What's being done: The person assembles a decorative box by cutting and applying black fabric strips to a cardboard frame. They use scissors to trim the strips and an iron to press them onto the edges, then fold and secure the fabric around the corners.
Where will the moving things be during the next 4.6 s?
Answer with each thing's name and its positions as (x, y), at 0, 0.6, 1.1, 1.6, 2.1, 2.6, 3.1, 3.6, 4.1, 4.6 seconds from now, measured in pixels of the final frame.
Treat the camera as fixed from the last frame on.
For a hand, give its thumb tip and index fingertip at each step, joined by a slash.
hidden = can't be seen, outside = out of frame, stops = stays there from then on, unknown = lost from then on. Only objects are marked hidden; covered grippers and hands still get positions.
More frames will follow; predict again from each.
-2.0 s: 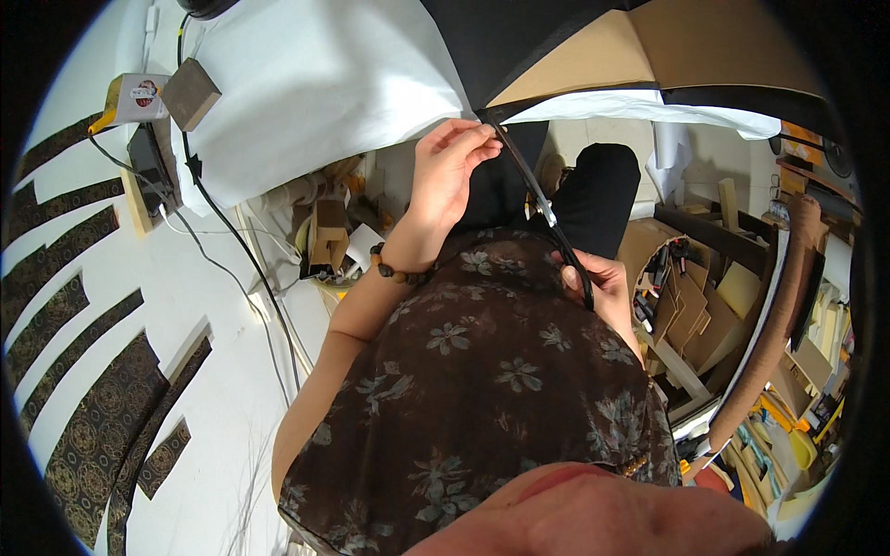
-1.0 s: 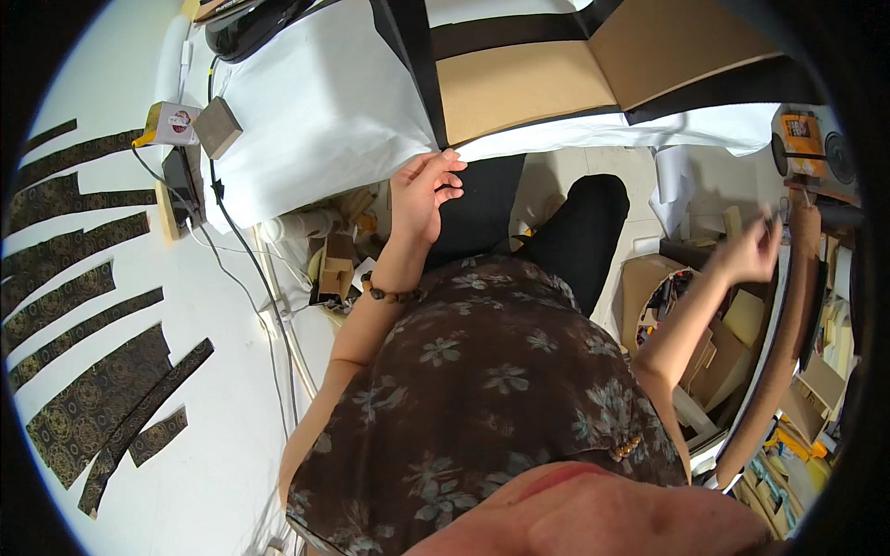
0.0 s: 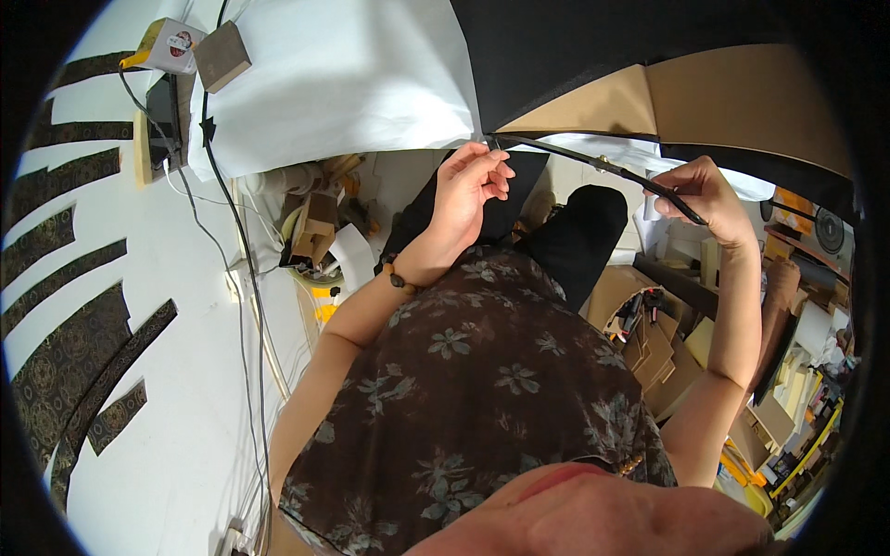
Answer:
black scissors: (606, 165) (610, 165) (720, 302) (710, 128) (733, 160) (696, 274) (599, 189) (590, 181) (584, 182) (581, 183)
cardboard box frame with black fabric: (612, 69) (609, 74) (612, 76) (563, 52) (586, 62) (590, 61) (601, 68) (596, 80) (597, 80) (607, 64)
left hand: (495, 153)/(498, 157) (490, 152)/(498, 155) (464, 146)/(454, 117) (446, 122)/(442, 78) (464, 141)/(454, 131) (476, 132)/(487, 145) (491, 145)/(498, 151) (493, 149)/(501, 154) (493, 149)/(503, 154) (499, 160)/(507, 162)
right hand: (660, 206)/(652, 194) (658, 205)/(651, 190) (720, 327)/(719, 290) (701, 123)/(713, 124) (724, 165)/(728, 168) (681, 291)/(700, 270) (643, 230)/(642, 225) (637, 222)/(634, 216) (632, 217)/(626, 215) (624, 229)/(624, 222)

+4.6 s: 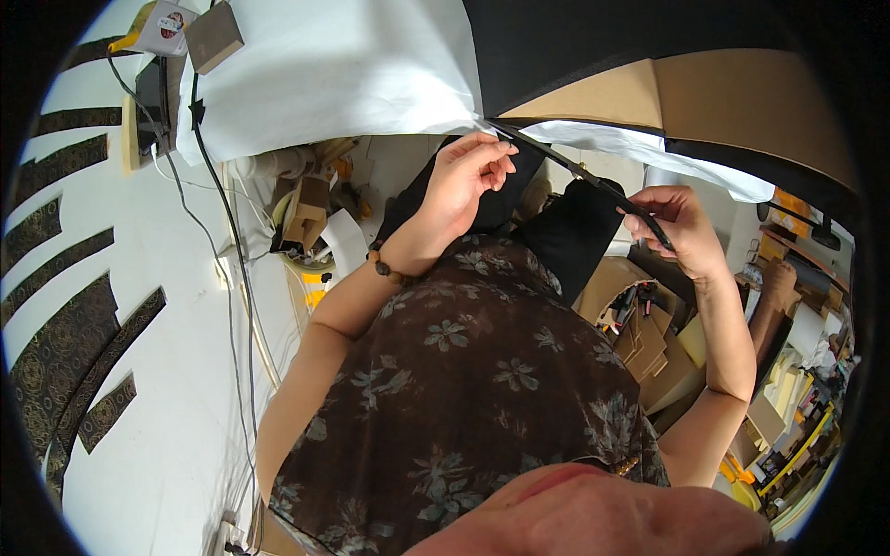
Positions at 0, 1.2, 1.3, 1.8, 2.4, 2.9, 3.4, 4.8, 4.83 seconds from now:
black scissors: (584, 174) (646, 238) (638, 237) (628, 235) (655, 230) (692, 209) (678, 196) (702, 241) (702, 241)
cardboard box frame with black fabric: (612, 67) (612, 67) (618, 40) (601, 30) (601, 28) (597, 41) (582, 42) (586, 30) (586, 30)
left hand: (499, 146)/(507, 149) (651, 147)/(639, 157) (658, 136)/(645, 145) (643, 132)/(640, 132) (642, 137)/(640, 137) (640, 143)/(639, 144) (640, 143)/(642, 146) (648, 136)/(661, 109) (647, 132)/(664, 103)
right hand: (627, 224)/(627, 216) (631, 285)/(627, 278) (623, 282)/(622, 278) (610, 284)/(616, 277) (653, 285)/(655, 271) (707, 250)/(704, 240) (702, 233)/(690, 224) (701, 290)/(689, 267) (700, 290)/(687, 267)

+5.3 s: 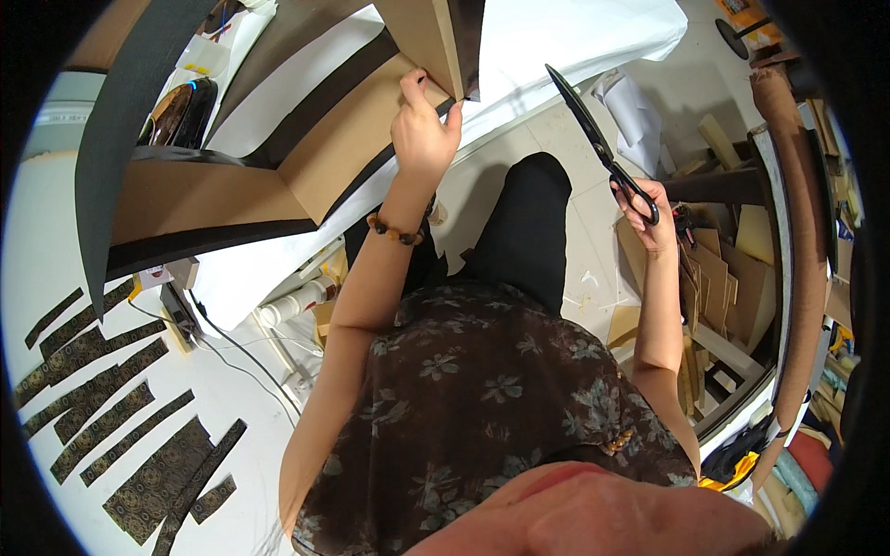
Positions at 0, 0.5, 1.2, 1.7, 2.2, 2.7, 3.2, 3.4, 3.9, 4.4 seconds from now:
black scissors: (601, 147) (574, 89) (513, 10) (538, 39) stops
small black fabric strip: hidden hidden (439, 155) (404, 186) (370, 221) (341, 258) (210, 300) (206, 299) (194, 298) hidden
left hand: (458, 106)/(422, 77) (455, 110)/(451, 98) (456, 147)/(445, 139) (410, 196)/(399, 174) (347, 241)/(381, 206) (331, 260)/(329, 238) (206, 290)/(209, 294) (210, 294)/(209, 297) (200, 295)/(202, 303) (188, 297)/(169, 306)
right hand: (635, 197)/(614, 185) (586, 139)/(581, 129) (512, 32)/(528, 23) (469, 179)/(465, 160) (395, 211)/(379, 208) (335, 242)/(330, 244) (310, 263)/(287, 252) (354, 256)/(334, 241) (445, 181)/(438, 171) (467, 127)/(474, 99)

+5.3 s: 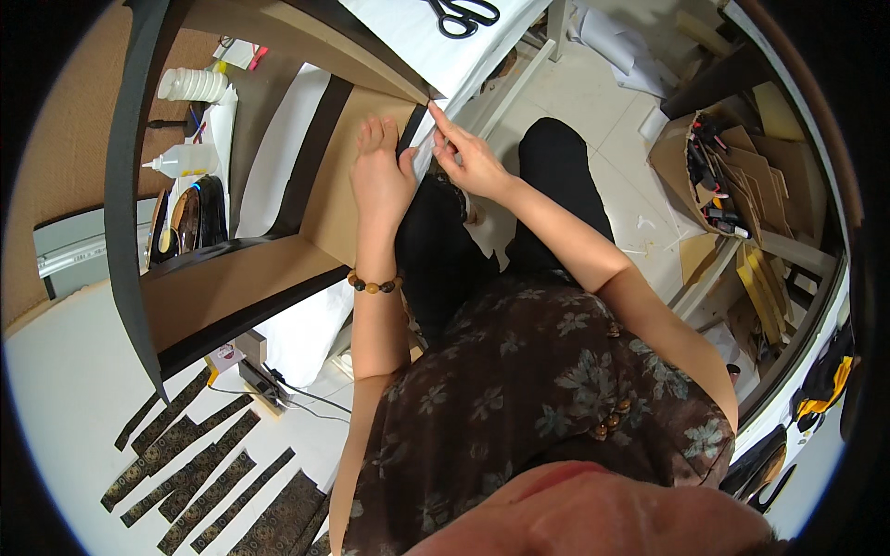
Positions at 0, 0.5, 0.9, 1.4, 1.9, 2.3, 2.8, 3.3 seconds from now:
cardboard box frame with black fabric: (299, 160) (295, 157) (295, 164) (298, 177) (294, 204) stops
black and copper iron: (185, 218) (185, 218) (185, 218) (185, 218) (185, 218) (186, 219) (189, 405) (433, 285)
left hand: (408, 146)/(389, 118) (412, 149)/(392, 119) (413, 150)/(391, 119) (408, 142)/(390, 122) (259, 333)/(258, 321) (171, 232)/(158, 239) (183, 426)/(156, 417) (283, 351)/(235, 333)
right hand: (439, 151)/(434, 104) (435, 142)/(408, 112) (442, 107)/(445, 95) (437, 108)/(444, 93) (402, 162)/(394, 160) (367, 208)/(351, 201) (369, 358)/(337, 360) (454, 304)/(444, 265)

